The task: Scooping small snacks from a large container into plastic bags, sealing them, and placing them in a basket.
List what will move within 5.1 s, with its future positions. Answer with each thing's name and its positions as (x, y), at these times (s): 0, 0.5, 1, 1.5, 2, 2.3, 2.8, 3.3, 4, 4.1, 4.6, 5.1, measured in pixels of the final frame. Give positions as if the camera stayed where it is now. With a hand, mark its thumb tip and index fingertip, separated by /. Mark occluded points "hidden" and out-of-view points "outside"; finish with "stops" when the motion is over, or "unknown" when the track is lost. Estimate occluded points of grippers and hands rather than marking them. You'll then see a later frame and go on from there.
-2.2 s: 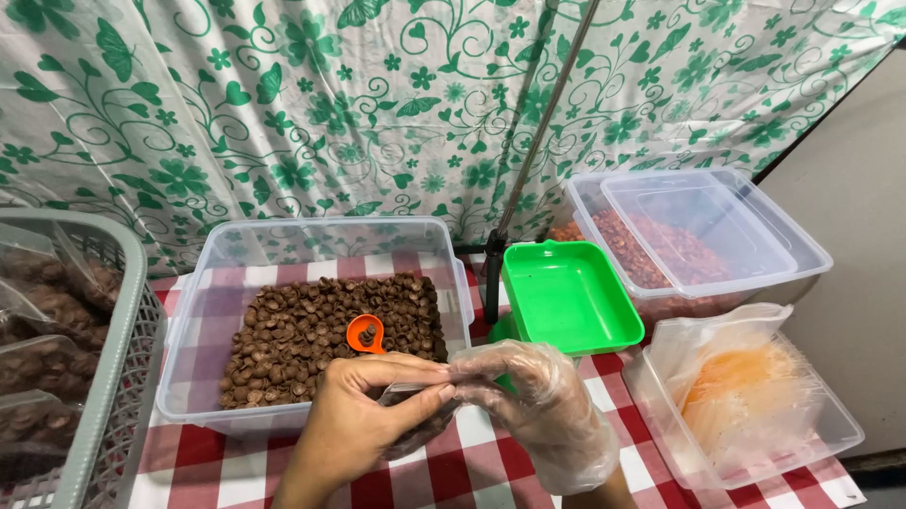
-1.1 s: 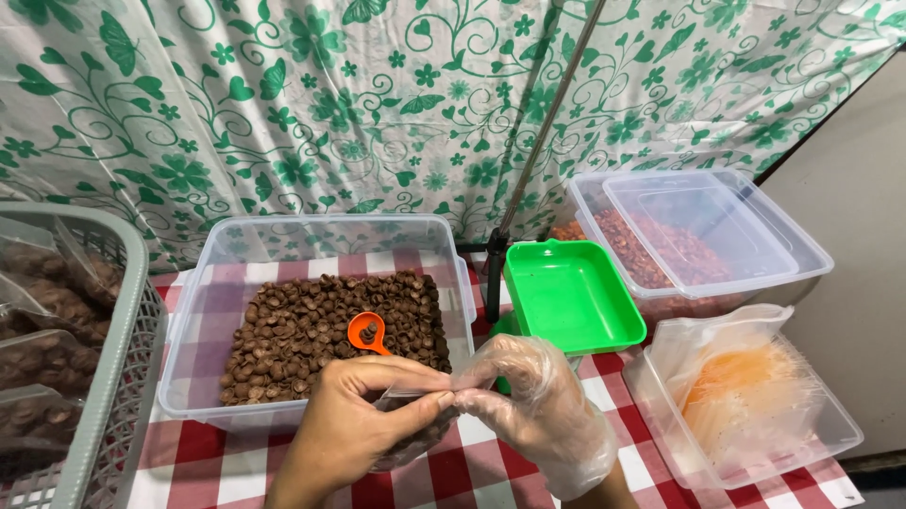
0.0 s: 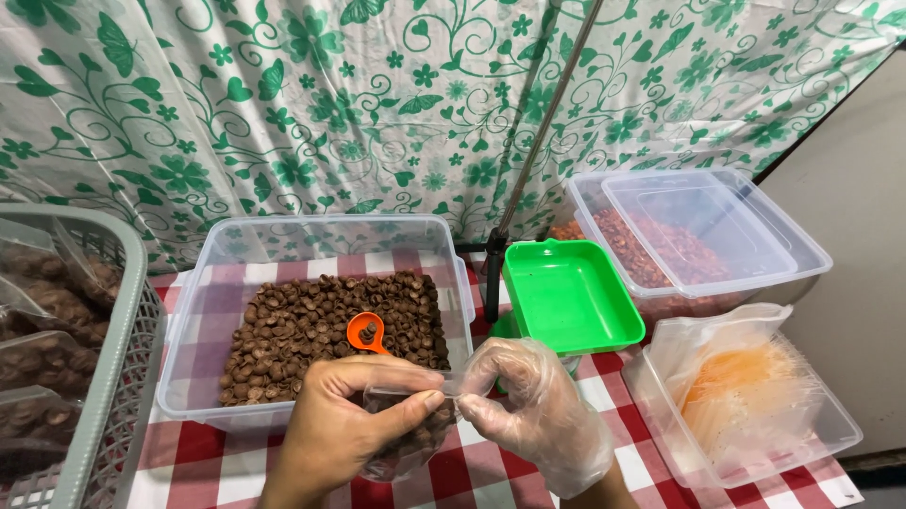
clear zip bag filled with brown snacks: (411, 431) (417, 428) (443, 441) (425, 442) (441, 432) (432, 423) (432, 416) (419, 447) (430, 422) (430, 428) (426, 426) (429, 437)
left hand: (439, 401)/(438, 385) (439, 399)/(441, 383) (449, 402)/(452, 392) (440, 416)/(446, 395) (436, 417)/(435, 401) (427, 416)/(434, 402) (422, 407)/(428, 385) (418, 422)/(420, 409) (415, 400)/(422, 376) (416, 400)/(424, 384) (428, 396)/(428, 376) (437, 410)/(433, 396)
right hand: (455, 395)/(471, 406) (454, 396)/(467, 402) (472, 385)/(478, 378) (456, 396)/(467, 396) (453, 397)/(457, 395) (447, 402)/(455, 393) (449, 395)/(448, 375) (458, 407)/(460, 400) (475, 377)/(474, 371) (475, 376)/(472, 376) (477, 366)/(475, 367) (466, 384)/(471, 394)

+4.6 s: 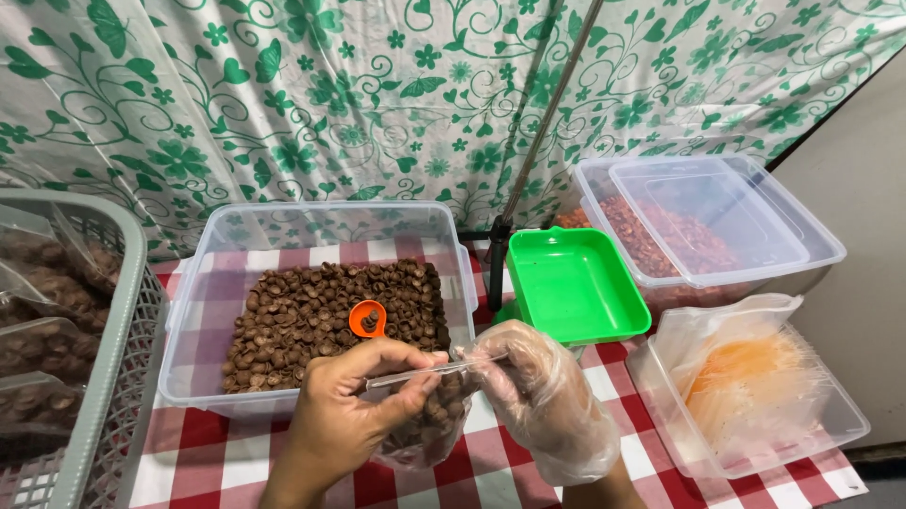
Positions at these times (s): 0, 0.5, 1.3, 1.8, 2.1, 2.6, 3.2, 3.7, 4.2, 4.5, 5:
clear zip bag filled with brown snacks: (428, 418) (430, 430) (434, 425) (442, 397) (442, 391) (446, 395) (445, 386) (441, 382) (452, 395) (459, 412) (464, 398)
left hand: (430, 389)/(430, 368) (439, 403)/(435, 389) (442, 402)/(442, 382) (415, 390)/(419, 368) (417, 387)/(418, 365) (428, 387)/(424, 369) (416, 377)/(416, 360) (404, 344)/(417, 351) (429, 362)/(433, 350) (439, 354)/(439, 350) (444, 361)/(448, 348)
right hand: (480, 358)/(478, 359) (469, 377)/(474, 387) (462, 385)/(466, 374) (466, 365)/(480, 356) (472, 363)/(478, 348) (478, 357)/(482, 346) (487, 346)/(491, 341) (482, 343)/(495, 345) (501, 336)/(499, 347) (502, 330)/(504, 361) (507, 326)/(510, 352)

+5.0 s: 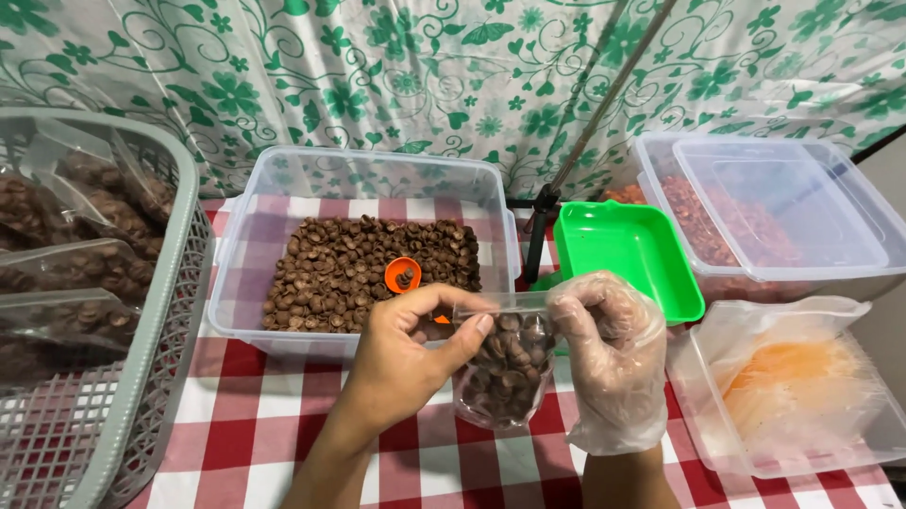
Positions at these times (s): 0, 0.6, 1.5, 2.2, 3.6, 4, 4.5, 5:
clear zip bag filled with brown snacks: (505, 363) (481, 380) outside outside hidden hidden hidden hidden
clear plastic zip bag: hidden hidden hidden hidden hidden (800, 425) (802, 410) (884, 426)
left hand: (488, 324)/(492, 312) (479, 334)/(479, 331) outside outside (706, 384)/(723, 369) (772, 428)/(768, 403) (753, 392)/(756, 403) (805, 398)/(822, 377)
right hand: (559, 296)/(557, 323) (539, 316)/(540, 340) outside outside (718, 411)/(719, 384) (882, 481)/(905, 450) (828, 445)/(852, 429) (862, 426)/outside

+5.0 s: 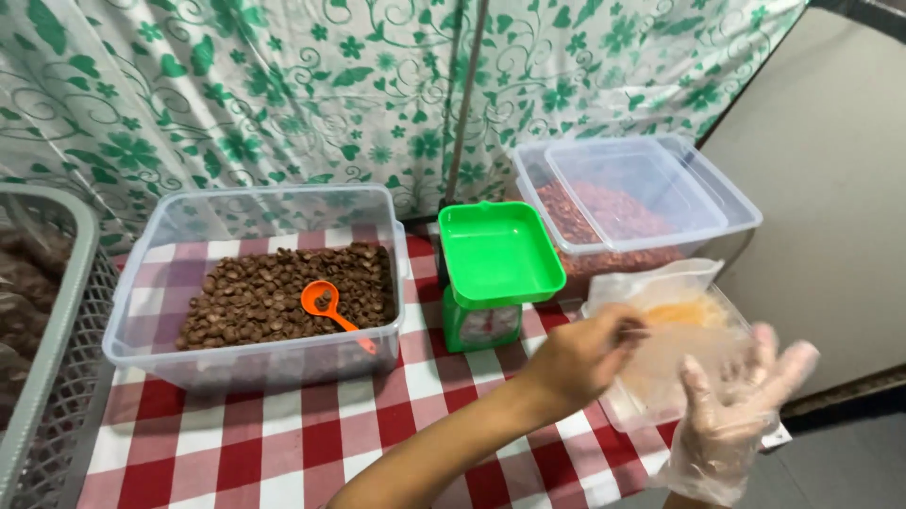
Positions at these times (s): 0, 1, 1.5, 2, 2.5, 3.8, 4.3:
clear plastic zip bag: (689, 356) (249, 317) (245, 315) (234, 320) (291, 329) (244, 319) (294, 245)
left hand: (636, 346)/(643, 326) (328, 339)/(346, 264) (359, 343)/(319, 275) (365, 339)/(304, 269) (388, 360)/(336, 297) (362, 305)/(351, 277) (297, 288)/(195, 230)
right hand: (690, 364)/(809, 358) (326, 324)/(323, 317) (337, 304)/(325, 307) (308, 312)/(336, 356) (344, 311)/(332, 325) (331, 316)/(324, 311) (354, 274)/(355, 254)

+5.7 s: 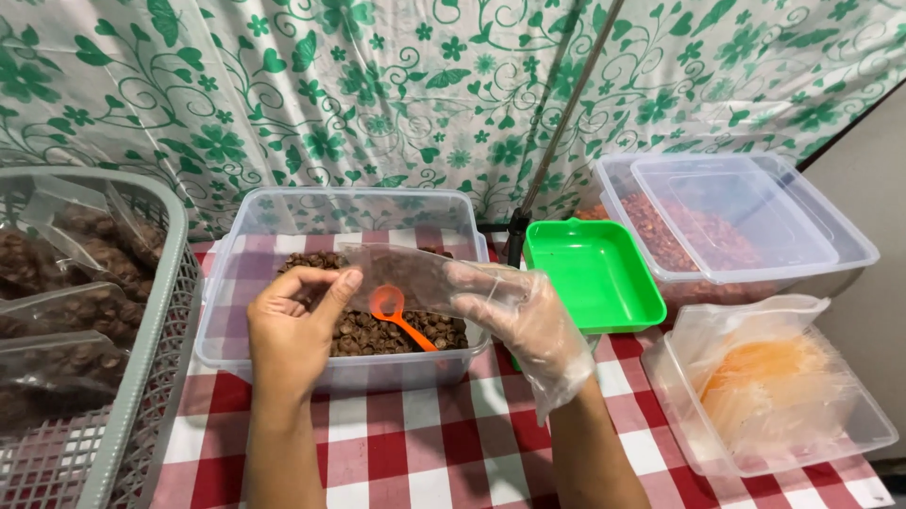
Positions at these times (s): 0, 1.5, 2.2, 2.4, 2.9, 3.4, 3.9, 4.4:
clear plastic zip bag: (413, 276) (438, 295) (409, 284) (380, 281) (274, 259) (267, 261) (284, 260) (285, 261)
orange plastic scoop: (399, 320) (399, 320) (399, 320) (399, 320) (399, 320) (397, 321) (395, 286) (358, 281)
left hand: (357, 279)/(348, 282) (357, 304)/(351, 306) (410, 308)/(458, 270) (416, 303)/(374, 246) (312, 269)/(232, 233) (305, 271)/(227, 235) (328, 269)/(244, 227) (325, 267)/(240, 226)
right hand: (449, 310)/(444, 283) (484, 331)/(476, 282) (424, 308)/(433, 264) (443, 316)/(425, 289) (393, 332)/(401, 328) (401, 330)/(413, 312) (397, 302)/(410, 282) (343, 264)/(359, 267)

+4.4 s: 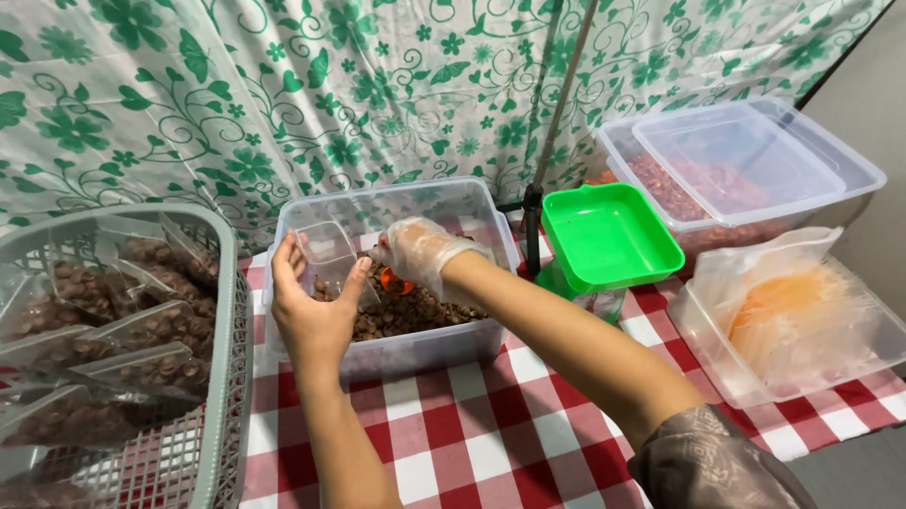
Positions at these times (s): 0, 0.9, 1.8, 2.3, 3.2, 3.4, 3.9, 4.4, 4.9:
clear plastic zip bag: (331, 260) (330, 257) (335, 260) (360, 271) (366, 265) (362, 270) (342, 263) (310, 258) (317, 259)
orange plastic scoop: (391, 274) (403, 291) (419, 277) (464, 210) (385, 228) (374, 235) (377, 197) (399, 273) (375, 290)
left hand: (367, 260)/(288, 235) (371, 259)/(289, 230) (369, 261)/(293, 227) (387, 281)/(331, 227) (390, 280)/(336, 242) (381, 275)/(324, 242) (367, 266)/(302, 239) (347, 254)/(265, 241) (360, 257)/(278, 236)
right hand: (376, 260)/(390, 261) (389, 276)/(421, 291) (405, 242)/(419, 270) (495, 173)/(480, 192) (393, 207)/(396, 223) (381, 213)/(386, 226) (398, 214)/(400, 216) (391, 261)/(398, 266) (371, 291)/(380, 294)

